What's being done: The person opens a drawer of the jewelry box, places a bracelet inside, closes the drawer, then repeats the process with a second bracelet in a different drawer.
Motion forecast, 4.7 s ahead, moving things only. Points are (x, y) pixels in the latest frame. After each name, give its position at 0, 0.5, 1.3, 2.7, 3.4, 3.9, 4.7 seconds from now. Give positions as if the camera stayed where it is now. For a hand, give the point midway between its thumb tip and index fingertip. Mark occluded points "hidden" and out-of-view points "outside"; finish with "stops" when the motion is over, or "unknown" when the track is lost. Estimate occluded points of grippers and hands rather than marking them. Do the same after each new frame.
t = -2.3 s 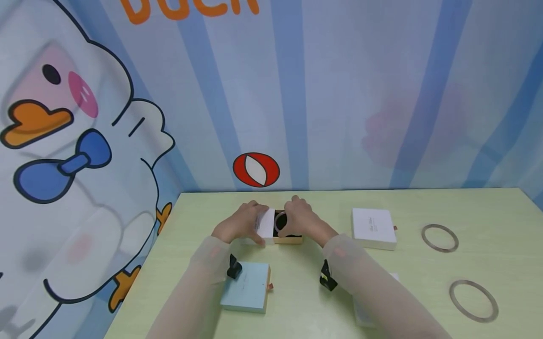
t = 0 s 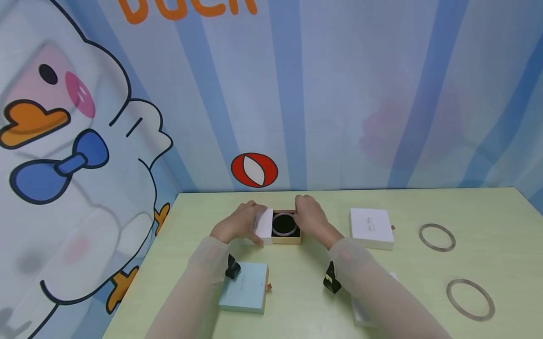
right hand: (294, 211) (299, 216) (301, 219) (296, 220) (291, 222) (289, 223) (286, 223)

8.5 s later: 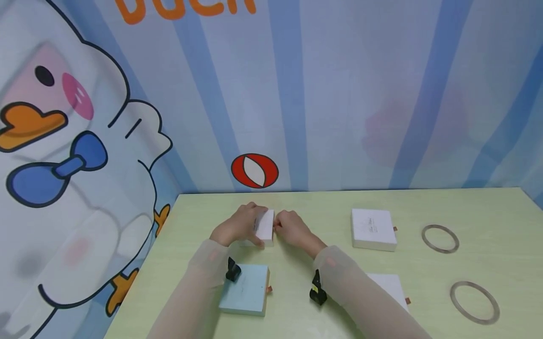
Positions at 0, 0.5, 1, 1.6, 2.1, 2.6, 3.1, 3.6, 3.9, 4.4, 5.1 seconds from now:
large white jewelry box with drawer: (388, 289) (388, 289) (388, 289) (388, 289) (388, 289) (388, 289) (388, 289) (388, 289) (388, 289) (388, 289) outside
left hand: (267, 223) (267, 223) (267, 222) (272, 217) (285, 221) (304, 233) (324, 250) (345, 266) (355, 276) (368, 285) (377, 289)
right hand: (276, 226) (279, 226) (281, 223) (286, 222) (292, 221) (309, 227) (334, 235) (363, 248) (378, 256) (391, 267) (395, 282)

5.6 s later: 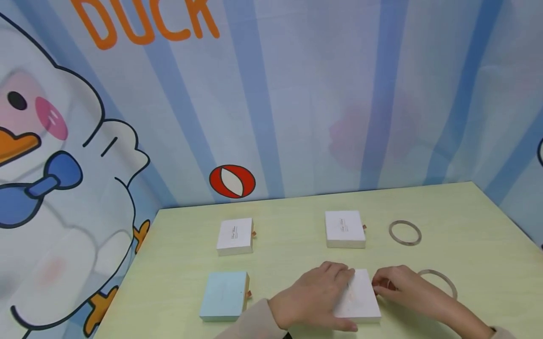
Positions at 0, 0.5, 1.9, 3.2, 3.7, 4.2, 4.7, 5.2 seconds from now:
right hand: (363, 282) (364, 284) (367, 285) (372, 285) (375, 285) (378, 284) stops

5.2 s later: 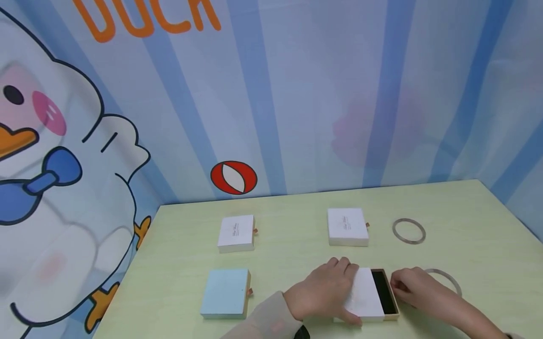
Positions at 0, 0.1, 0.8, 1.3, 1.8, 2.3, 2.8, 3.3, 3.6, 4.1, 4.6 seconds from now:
right hand: (383, 282) (383, 283) (385, 282) (386, 282) (386, 282) (388, 282) (389, 281) (392, 281) (394, 280) stops

